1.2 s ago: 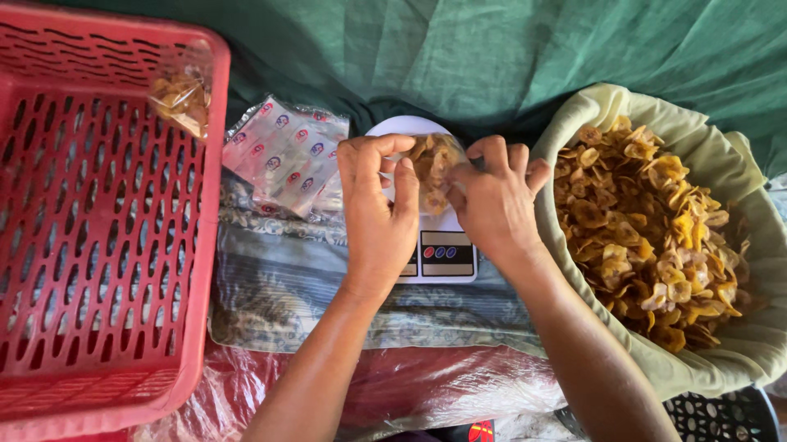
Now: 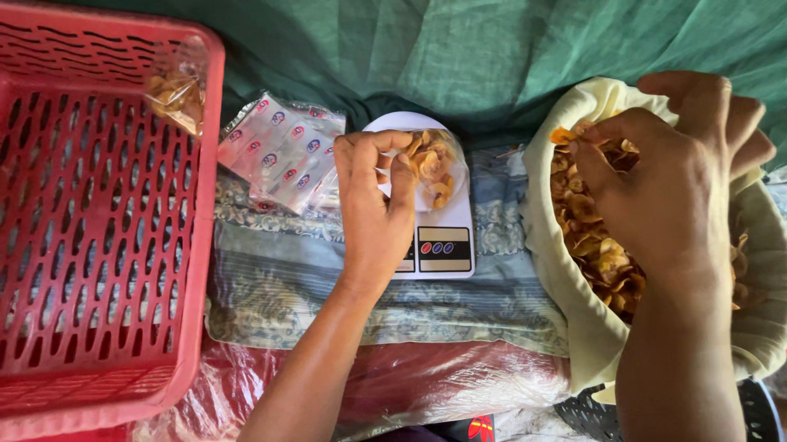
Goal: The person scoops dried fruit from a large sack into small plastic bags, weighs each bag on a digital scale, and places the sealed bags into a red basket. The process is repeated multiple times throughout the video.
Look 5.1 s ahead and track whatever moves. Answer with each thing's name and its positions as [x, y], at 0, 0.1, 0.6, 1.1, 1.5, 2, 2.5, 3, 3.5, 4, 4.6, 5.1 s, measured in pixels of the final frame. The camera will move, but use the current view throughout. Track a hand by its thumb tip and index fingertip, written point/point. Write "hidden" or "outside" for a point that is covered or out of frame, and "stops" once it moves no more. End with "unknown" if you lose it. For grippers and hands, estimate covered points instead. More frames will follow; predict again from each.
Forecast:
small clear bag of dried fruit chips: [432, 168] [433, 166] [439, 155] [441, 167] [483, 232] [465, 207] [421, 193] [313, 41] [125, 92] [143, 112] [157, 116] [157, 116]
left hand: [401, 160]/[401, 145] [402, 160]/[402, 142] [450, 193]/[459, 181] [428, 197]/[430, 186] [454, 204]/[440, 198] [452, 185]/[430, 139] [418, 156]/[392, 105] [455, 227]/[470, 205] [361, 195]/[360, 175] [356, 186]/[358, 166] [324, 166]/[322, 148] [260, 129]/[242, 112]
right hand: [593, 162]/[600, 152] [584, 159]/[594, 150] [621, 171]/[606, 155] [492, 183]/[480, 185] [530, 215]/[529, 196] [522, 209]/[528, 190] [471, 193]/[463, 135] [372, 4]/outside [151, 66]/[140, 59] [165, 88]/[168, 79] [180, 62]/[174, 15] [383, 178]/[377, 166]

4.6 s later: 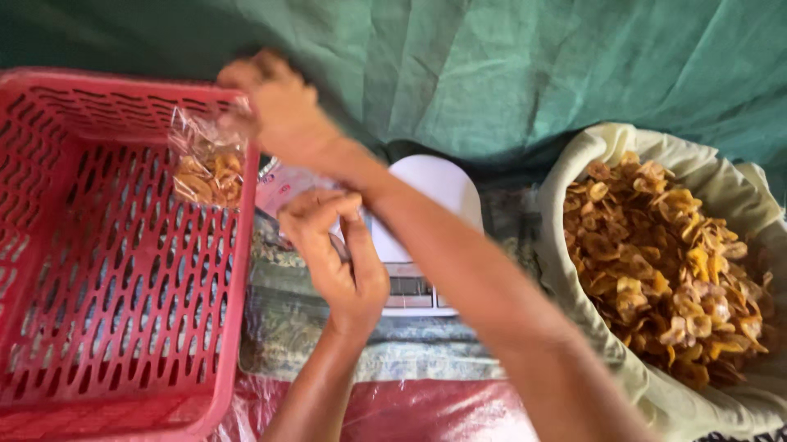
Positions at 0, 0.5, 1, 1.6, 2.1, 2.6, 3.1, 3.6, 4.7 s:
empty clear plastic bag: hidden hidden hidden [397, 171] [451, 173] [454, 182] [466, 180] [457, 182] [418, 202]
left hand: [353, 214]/[352, 200] [297, 182]/[283, 168] [310, 193]/[300, 173] [393, 212]/[386, 180] [420, 208]/[415, 232] [413, 205]/[406, 245] [426, 211]/[429, 230] [423, 207]/[410, 231] [364, 188]/[366, 195]
right hand: [228, 121]/[226, 83] [404, 220]/[397, 209] [341, 227]/[340, 221] [416, 170]/[415, 165] [487, 143]/[495, 165] [485, 150]/[494, 170] [499, 139]/[504, 160] [487, 147]/[497, 169] [465, 173]/[469, 141]

